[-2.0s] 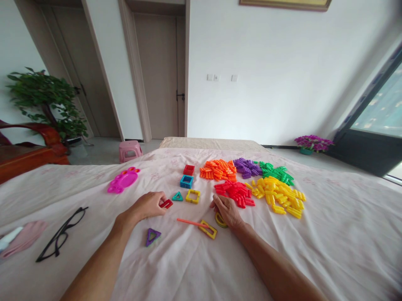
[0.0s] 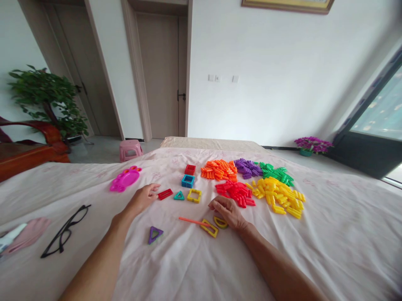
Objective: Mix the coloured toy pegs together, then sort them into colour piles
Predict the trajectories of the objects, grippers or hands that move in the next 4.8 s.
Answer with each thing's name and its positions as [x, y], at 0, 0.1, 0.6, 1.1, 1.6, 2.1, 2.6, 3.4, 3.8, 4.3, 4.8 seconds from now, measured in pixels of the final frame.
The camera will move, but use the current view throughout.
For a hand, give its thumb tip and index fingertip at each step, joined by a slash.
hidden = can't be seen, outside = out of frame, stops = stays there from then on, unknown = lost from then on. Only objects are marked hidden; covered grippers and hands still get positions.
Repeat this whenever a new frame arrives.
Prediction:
yellow and red rectangular magnetic tile: [209, 228] [209, 228] [209, 228] [209, 228] [209, 228] [209, 228] [209, 228] [209, 228] [206, 225] [203, 203] [199, 201]
yellow semicircle magnetic tile: [220, 222] [219, 221] [218, 216] [216, 211] [210, 219] [210, 218] [205, 210] hidden hidden hidden hidden
thin orange stick: [193, 222] [193, 222] [193, 222] [193, 222] [193, 222] [193, 222] [193, 222] [193, 222] [193, 222] [184, 204] [184, 204]
left hand: [156, 196]/[159, 186] [153, 195]/[156, 187] [149, 195]/[154, 191] [149, 195]/[154, 190] [149, 196]/[154, 191] [149, 195]/[154, 191] [149, 196]/[154, 191] [149, 196]/[153, 191] [149, 195]/[154, 191] [161, 191]/[165, 191] [195, 204]/[195, 202]
right hand: [214, 202]/[211, 209] [211, 205]/[210, 212] [204, 215]/[206, 220] [212, 196]/[210, 200] [214, 196]/[210, 198] [215, 224]/[206, 211] [212, 215]/[208, 213] [210, 223]/[206, 219] [211, 230]/[203, 223] [204, 204]/[201, 198] [201, 201]/[197, 194]

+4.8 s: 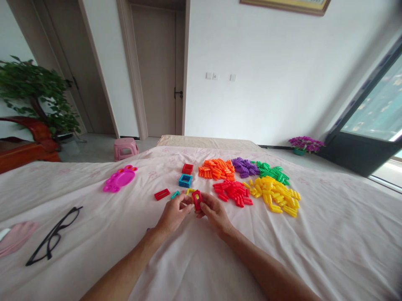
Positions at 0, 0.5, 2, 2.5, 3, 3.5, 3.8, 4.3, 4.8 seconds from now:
red semicircle magnetic tile: hidden hidden hidden hidden [208, 208] [206, 195] [201, 197] stops
left hand: [193, 204]/[193, 203] [191, 198]/[192, 197] [162, 196]/[163, 190] [161, 195]/[164, 189] [159, 189]/[162, 188] stops
right hand: [199, 202]/[195, 194] [199, 201]/[196, 194] [207, 204]/[200, 193] [195, 200]/[191, 190] [211, 210]/[209, 206] [209, 197]/[206, 196] [206, 194]/[202, 188] [204, 193]/[199, 189] [188, 211]/[187, 202]

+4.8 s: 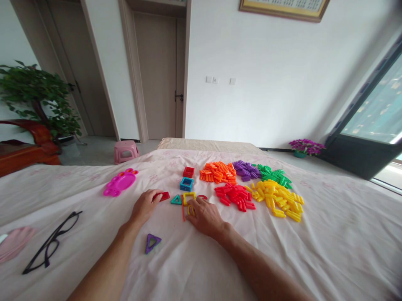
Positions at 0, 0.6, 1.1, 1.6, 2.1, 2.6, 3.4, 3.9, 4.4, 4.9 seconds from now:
purple triangle magnetic tile: [152, 242] [152, 242] [152, 242] [152, 242] [152, 242] [152, 243] [169, 221] [168, 223] [172, 225] [201, 189]
right hand: [189, 216]/[189, 207] [206, 200]/[202, 198] [204, 197]/[201, 199] [202, 199]/[200, 195] [196, 200]/[192, 196] [155, 267]/[146, 252] [184, 211]/[179, 211] [172, 230]/[168, 220] [175, 231]/[166, 226] [204, 193]/[197, 180]

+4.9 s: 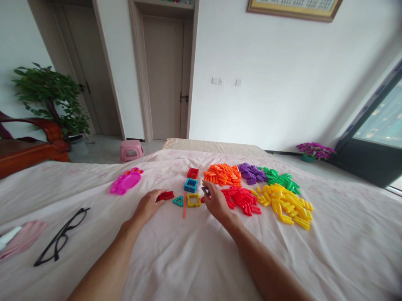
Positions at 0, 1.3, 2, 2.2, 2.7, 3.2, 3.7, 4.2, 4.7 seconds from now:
pink foot-shaped toy plate: [126, 181] [126, 181] [126, 181] [126, 181] [126, 181] [126, 181] [126, 181] [130, 179] [154, 168]
red rectangular magnetic tile: [166, 196] hidden hidden [168, 197] [172, 195] [176, 199] [180, 199] stops
teal triangle magnetic tile: [179, 201] [177, 193] [181, 184] stops
left hand: [165, 200]/[167, 191] [177, 198]/[177, 196] [179, 186]/[183, 187] [177, 185]/[178, 182] [173, 196]/[169, 197] [175, 204]/[176, 194] [174, 194]/[171, 186] [130, 190]/[128, 186] unknown
right hand: [208, 195]/[202, 182] [205, 196]/[199, 190] [206, 195]/[201, 191] [206, 195]/[201, 190] [207, 195]/[201, 190] [209, 195]/[203, 188] [209, 197]/[203, 189] [209, 197]/[202, 190] [208, 196]/[202, 192]

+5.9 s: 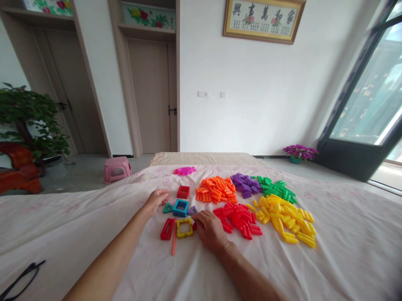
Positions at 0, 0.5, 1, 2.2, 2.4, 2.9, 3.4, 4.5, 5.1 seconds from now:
pink foot-shaped toy plate: [185, 171] [185, 171] [185, 171] [185, 171] [183, 171] [179, 164] [183, 213] [189, 240] [195, 226]
left hand: [169, 191]/[170, 193] [155, 215]/[157, 209] [132, 234]/[132, 219] [130, 230]/[132, 219] [130, 230]/[132, 219] [129, 230]/[131, 219] [127, 231]/[130, 221] [124, 232]/[129, 223] [137, 229]/[138, 217]
right hand: [200, 223]/[191, 221] [201, 221]/[194, 219] [199, 226]/[191, 220] [192, 181]/[187, 178] [189, 180]/[185, 178] [189, 172]/[183, 171] [196, 233]/[183, 235] [207, 246]/[195, 233] [214, 237]/[207, 230]

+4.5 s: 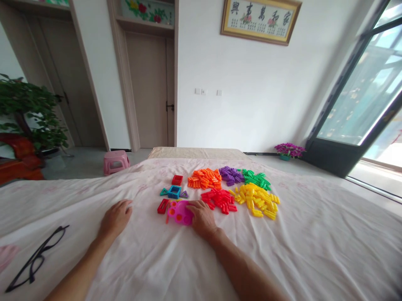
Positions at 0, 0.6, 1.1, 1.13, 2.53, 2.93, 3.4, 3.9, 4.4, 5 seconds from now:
pink foot-shaped toy plate: [180, 212] [185, 202] [206, 189] [205, 188] [202, 190] [208, 185] [224, 186] [217, 188] [244, 189] [274, 190]
red rectangular magnetic tile: [163, 206] [163, 206] [161, 205] [161, 205] [128, 208] stops
red semicircle magnetic tile: hidden hidden [188, 198] [187, 198] hidden [154, 197] stops
teal triangle magnetic tile: [164, 192] [164, 192] [162, 191] [161, 191] [128, 191] stops
blue square magnetic tile stack: [175, 191] [175, 191] [173, 188] [172, 188] [138, 190] stops
red square magnetic tile stack: [177, 180] [177, 180] [177, 180] [177, 180] [168, 181] [152, 186] stops
left hand: [130, 206]/[133, 201] [140, 204]/[141, 196] [190, 202]/[188, 195] [189, 201]/[186, 194] [166, 189]/[169, 189] [150, 198]/[155, 196] [166, 215]/[172, 209] stops
right hand: [193, 215]/[185, 207] [198, 209]/[194, 205] [212, 195]/[210, 199] [211, 195]/[210, 199] [209, 195]/[207, 199] [212, 193]/[213, 195] [229, 195]/[227, 188] [225, 193]/[223, 192] unknown

